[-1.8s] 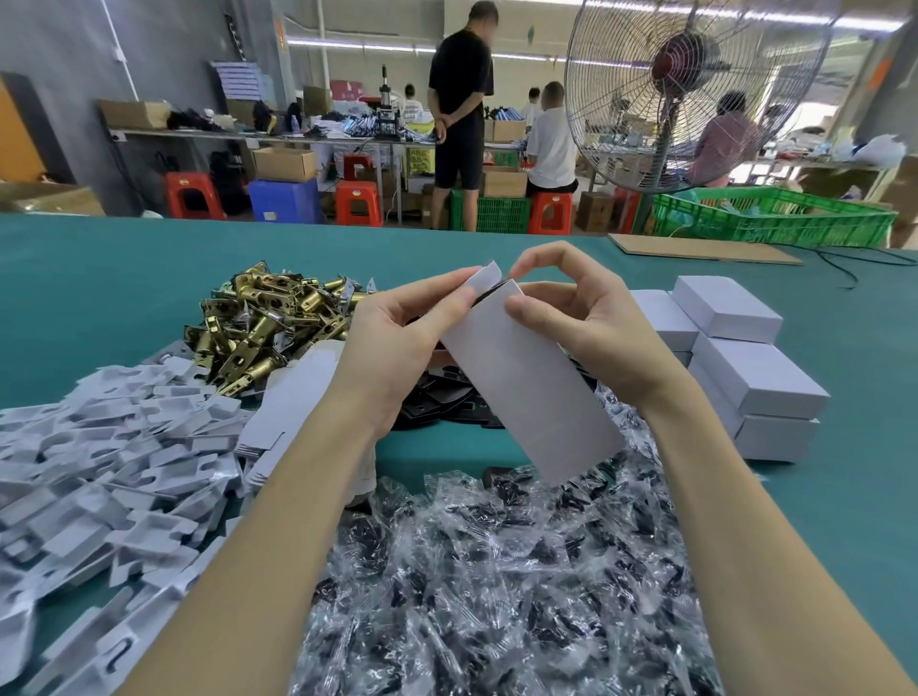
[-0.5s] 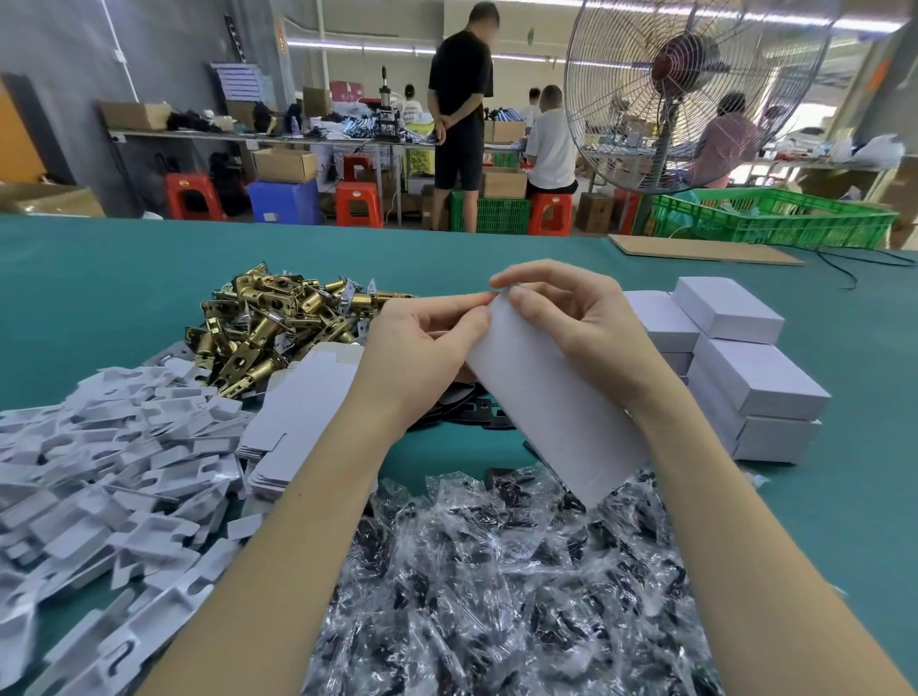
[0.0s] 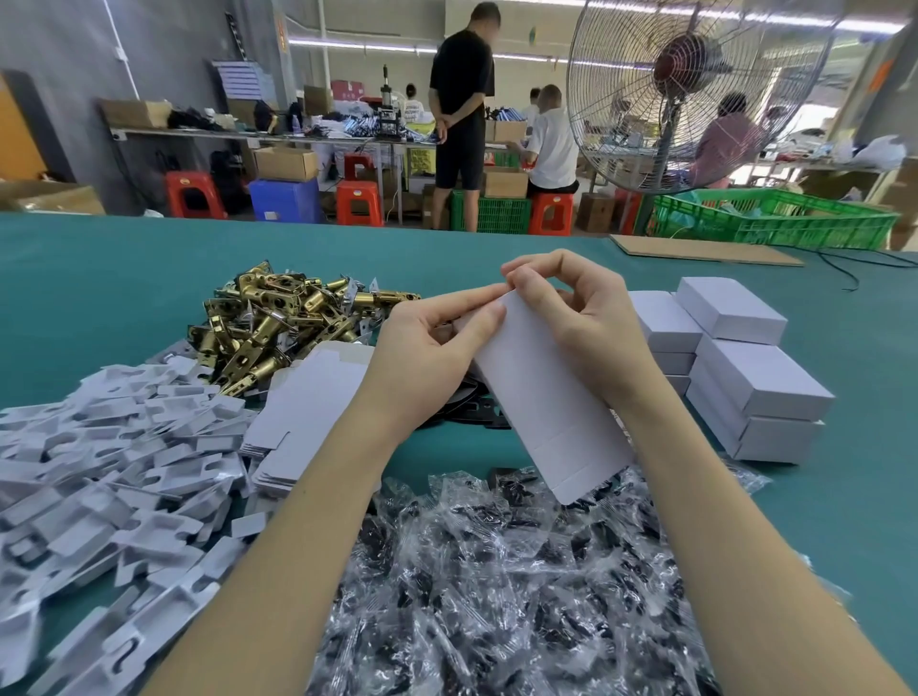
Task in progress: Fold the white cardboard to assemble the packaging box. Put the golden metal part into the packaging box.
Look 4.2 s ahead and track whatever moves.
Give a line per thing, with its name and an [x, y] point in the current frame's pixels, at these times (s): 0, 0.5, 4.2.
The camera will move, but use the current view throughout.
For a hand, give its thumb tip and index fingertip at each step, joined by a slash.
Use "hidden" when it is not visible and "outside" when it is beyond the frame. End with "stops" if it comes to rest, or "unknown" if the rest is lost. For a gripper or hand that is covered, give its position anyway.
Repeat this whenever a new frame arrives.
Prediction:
white cardboard box: [548, 390] [511, 388] [514, 382]
left hand: [493, 309]/[508, 288] [480, 304]/[480, 294] [509, 408]/[495, 380]
right hand: [520, 276]/[511, 285] [524, 288]/[508, 281] [441, 209]/[435, 198]

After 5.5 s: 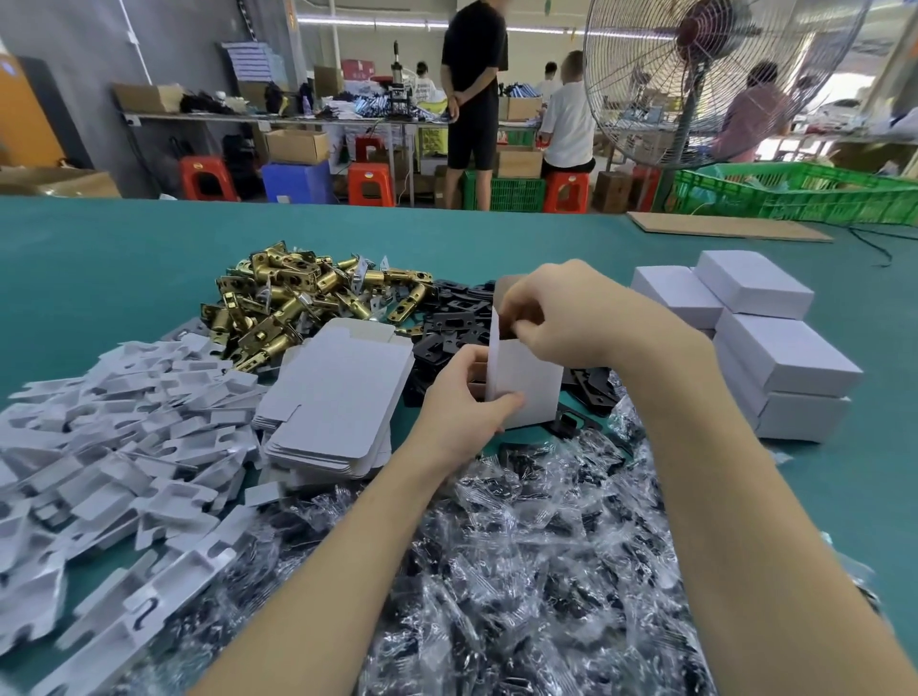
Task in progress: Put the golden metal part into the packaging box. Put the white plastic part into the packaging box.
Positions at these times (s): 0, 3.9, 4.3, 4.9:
white cardboard box: [524, 373] [534, 362] [532, 389] [558, 329]
left hand: [522, 393]/[508, 359] [515, 386]/[510, 361] [521, 386]/[514, 373] [504, 395]/[506, 378]
right hand: [526, 315]/[490, 323] [552, 305]/[553, 309] [463, 311]/[449, 315] [434, 323]/[424, 324]

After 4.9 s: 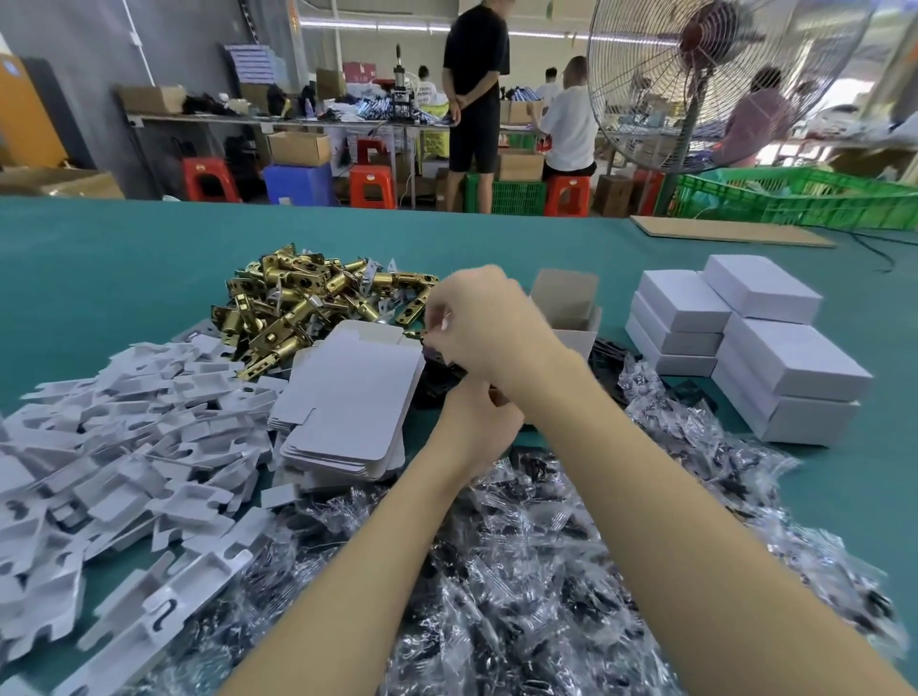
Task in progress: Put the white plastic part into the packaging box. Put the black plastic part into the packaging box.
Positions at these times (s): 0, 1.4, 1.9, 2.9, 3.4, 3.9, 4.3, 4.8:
white cardboard box: [568, 333] [507, 336] [512, 337] [506, 332] [515, 342] [555, 374] [562, 381] [571, 387]
black plastic plate: hidden hidden hidden [586, 300] [596, 256] [606, 248] [565, 311] hidden
left hand: [514, 399]/[516, 382] [520, 362]/[492, 352] [524, 363]/[493, 346] [507, 364]/[484, 343] [514, 370]/[492, 340] [555, 382]/[541, 355] [565, 394]/[549, 358] [572, 401]/[555, 362]
right hand: [445, 327]/[435, 328] [516, 277]/[522, 278] [524, 275]/[515, 282] [583, 304]/[595, 280] [600, 254]/[592, 213] [621, 225]/[594, 216] [572, 288]/[540, 285] [598, 320]/[559, 338]

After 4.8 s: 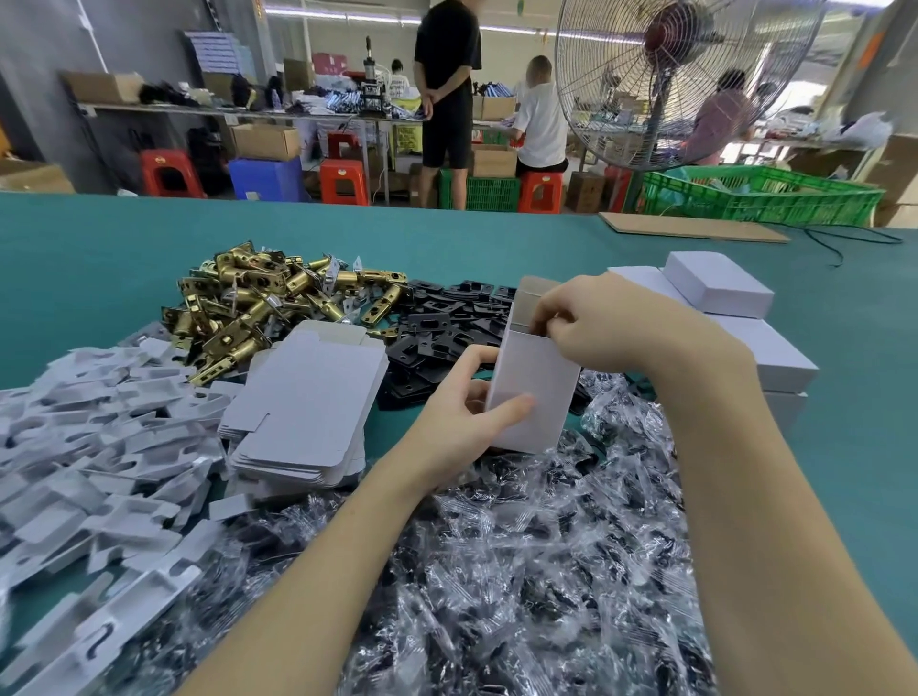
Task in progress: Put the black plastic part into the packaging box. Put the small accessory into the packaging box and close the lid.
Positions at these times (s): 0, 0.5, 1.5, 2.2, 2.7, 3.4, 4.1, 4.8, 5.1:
white cardboard box: [534, 385] [534, 384] [484, 349] [500, 353] [497, 353] [497, 356] [496, 374] stops
small clear accessory bag: hidden hidden hidden [555, 299] [505, 319] hidden hidden hidden hidden
left hand: [534, 398]/[519, 360] [533, 399]/[520, 362] [491, 365]/[463, 341] [508, 386]/[481, 365] [505, 380]/[482, 357] [498, 365]/[478, 340] [496, 368]/[452, 337] [466, 323]/[473, 327] [467, 318]/[483, 310]
right hand: [559, 316]/[522, 335] [553, 360]/[565, 374] [558, 372]/[562, 381] [566, 289]/[571, 278] [519, 290]/[507, 294] [548, 259]/[535, 259] [521, 317]/[498, 342] [519, 335]/[507, 352] [521, 329]/[498, 347]

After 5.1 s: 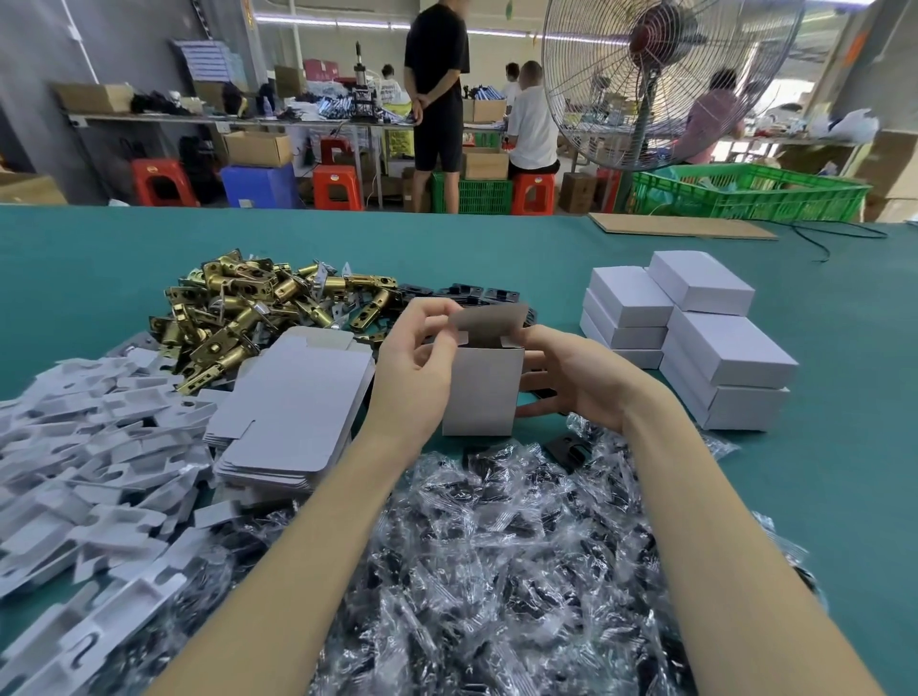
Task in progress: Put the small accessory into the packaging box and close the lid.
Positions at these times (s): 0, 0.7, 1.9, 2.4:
left hand: [451, 321]/[466, 313] [461, 321]/[469, 311] [473, 326]/[470, 340] [473, 334]/[480, 341]
right hand: [505, 331]/[484, 350] [520, 320]/[481, 316] [509, 343]/[484, 326] [505, 369]/[483, 340]

